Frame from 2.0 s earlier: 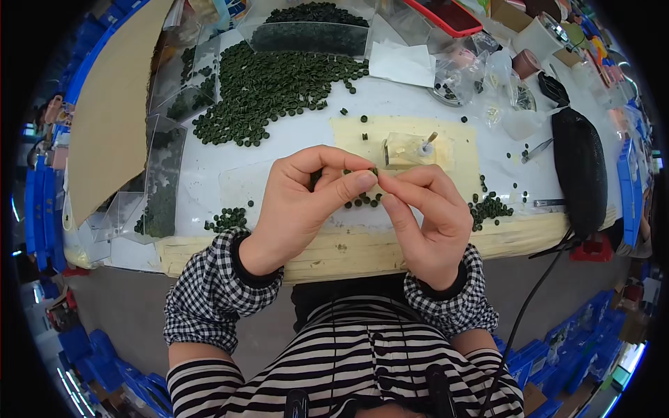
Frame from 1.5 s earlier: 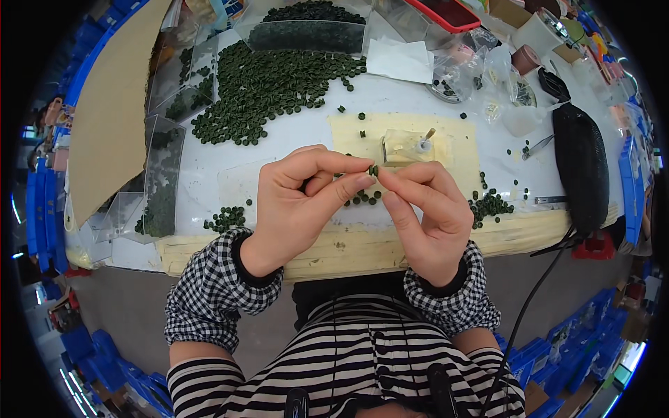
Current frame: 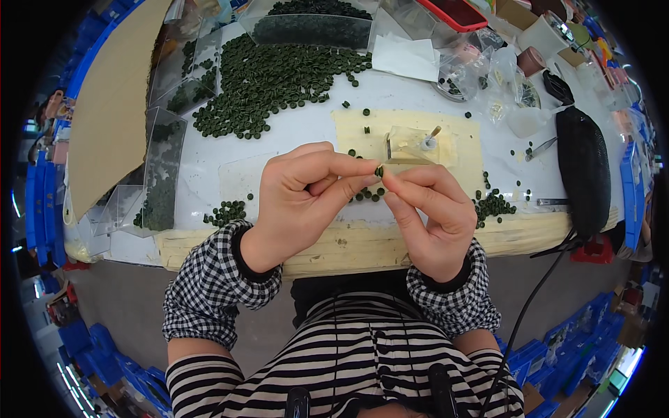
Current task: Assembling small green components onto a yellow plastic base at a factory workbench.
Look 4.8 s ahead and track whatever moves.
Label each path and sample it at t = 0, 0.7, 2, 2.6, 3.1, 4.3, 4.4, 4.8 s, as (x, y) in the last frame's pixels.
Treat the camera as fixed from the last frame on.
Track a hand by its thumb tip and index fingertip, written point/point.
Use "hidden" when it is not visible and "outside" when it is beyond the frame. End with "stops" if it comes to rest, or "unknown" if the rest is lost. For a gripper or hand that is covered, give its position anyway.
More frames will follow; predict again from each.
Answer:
left hand: (362, 183)/(371, 163) (366, 182)/(372, 163) (366, 185)/(374, 161) (365, 186)/(374, 164) (368, 184)/(375, 162) (316, 117)/(336, 114) (321, 118)/(341, 117) (311, 110)/(342, 110)
right hand: (389, 198)/(384, 171) (390, 197)/(387, 169) (393, 198)/(389, 171) (388, 200)/(384, 173) (394, 198)/(389, 170) (411, 180)/(410, 159) (411, 179)/(413, 157) (412, 175)/(412, 154)

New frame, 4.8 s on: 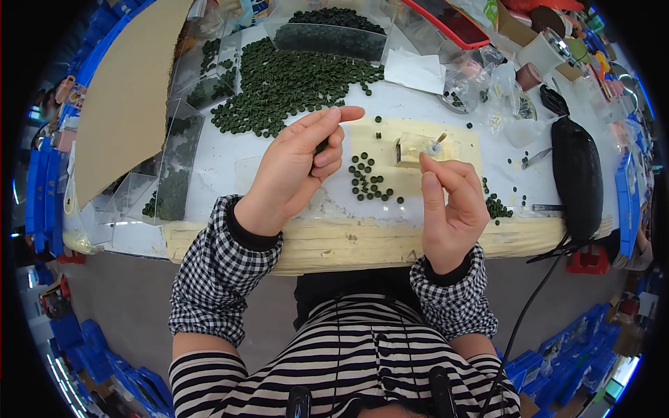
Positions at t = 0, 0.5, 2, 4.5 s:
right hand: (421, 176)/(422, 156) (385, 194)/(370, 179) (387, 203)/(384, 180) (393, 195)/(402, 185)

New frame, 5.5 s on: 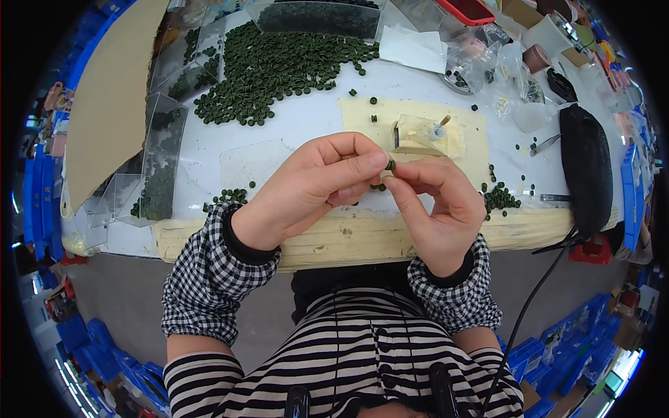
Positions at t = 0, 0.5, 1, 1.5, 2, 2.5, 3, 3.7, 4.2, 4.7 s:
handful of dark green beads: hidden hidden hidden (331, 199) (332, 199) (333, 199) (337, 204) (336, 201) (344, 186) (351, 171)
left hand: (376, 159)/(385, 166) (376, 155)/(381, 168) (374, 155)/(378, 166) (370, 155)/(374, 169) (370, 152)/(376, 167) (373, 155)/(381, 165) (371, 160)/(374, 171) (371, 156)/(380, 171) (381, 165)/(393, 169) (389, 180)/(393, 171)
right hand: (392, 181)/(401, 167) (395, 181)/(400, 165) (395, 183)/(396, 160) (391, 189)/(387, 170) (395, 184)/(395, 160) (397, 182)/(397, 161) (394, 191)/(390, 172) (399, 189)/(396, 165) (399, 186)/(402, 162) (404, 179)/(410, 161)

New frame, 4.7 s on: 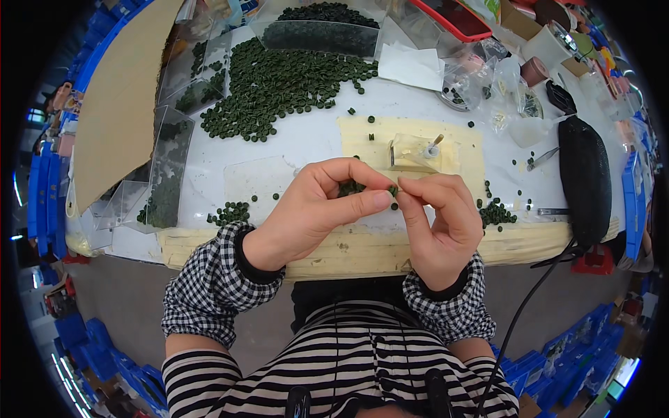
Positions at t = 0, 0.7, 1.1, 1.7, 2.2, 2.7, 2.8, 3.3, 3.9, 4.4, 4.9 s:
small dark green ring bead: (393, 190) (393, 186) (391, 170) (389, 175) (391, 176) (390, 183) (390, 183) (389, 182) (393, 176) (388, 178) (381, 178)
handful of dark green beads: (347, 189) (333, 193) hidden hidden hidden hidden hidden hidden (332, 212) (328, 208) (322, 190)
left hand: (383, 198)/(388, 189) (380, 198)/(385, 185) (371, 194)/(388, 163) (366, 200)/(387, 175) (370, 197)/(384, 175) (372, 197)/(379, 180) (372, 196)/(379, 178) (371, 196)/(382, 174) (373, 204)/(390, 174) (367, 201)/(383, 177) (370, 186)/(376, 176)
right hand: (399, 197)/(404, 179) (398, 198)/(401, 181) (395, 195)/(395, 169) (402, 201)/(391, 175) (401, 198)/(397, 176) (399, 203)/(395, 182) (398, 204)/(395, 182) (399, 206)/(394, 179) (400, 200)/(396, 175) (403, 204)/(392, 176) (395, 202)/(390, 177)

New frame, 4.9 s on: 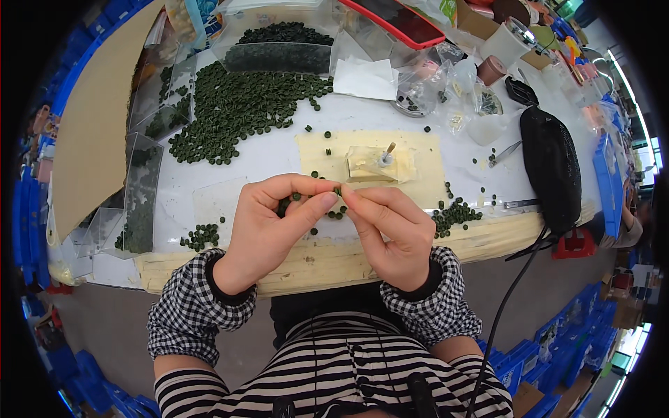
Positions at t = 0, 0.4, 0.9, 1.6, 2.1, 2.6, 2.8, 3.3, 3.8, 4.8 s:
small dark green ring bead: (338, 190) (336, 189) (333, 187) (335, 181) (341, 183) (340, 185) (341, 186) (340, 187) (344, 183) (352, 183)
left hand: (328, 200)/(334, 189) (324, 200)/(330, 192) (323, 194)/(329, 186) (324, 192)/(329, 183) (334, 200)/(338, 182) (334, 200)/(335, 182) (333, 202)/(337, 186) (329, 202)/(335, 183) (331, 206)/(339, 178) (331, 210)/(348, 174)

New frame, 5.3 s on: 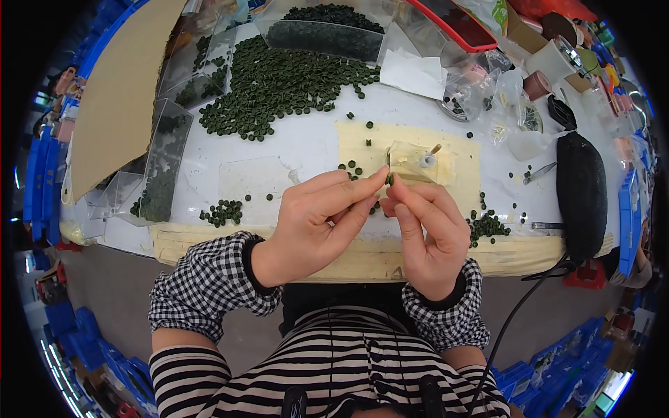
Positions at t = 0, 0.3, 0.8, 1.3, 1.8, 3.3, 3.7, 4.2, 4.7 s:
small dark green ring bead: (390, 180) (383, 189) (383, 192) (384, 190) (381, 187) (380, 184) (380, 180) (379, 179) (387, 180)
left hand: (366, 200)/(388, 170) (365, 201)/(375, 182) (367, 206)/(368, 190) (369, 204)/(367, 189) (374, 199)/(372, 187) (372, 195)/(370, 186) (369, 191)/(373, 177) (363, 193)/(375, 172) (369, 208)/(389, 171)

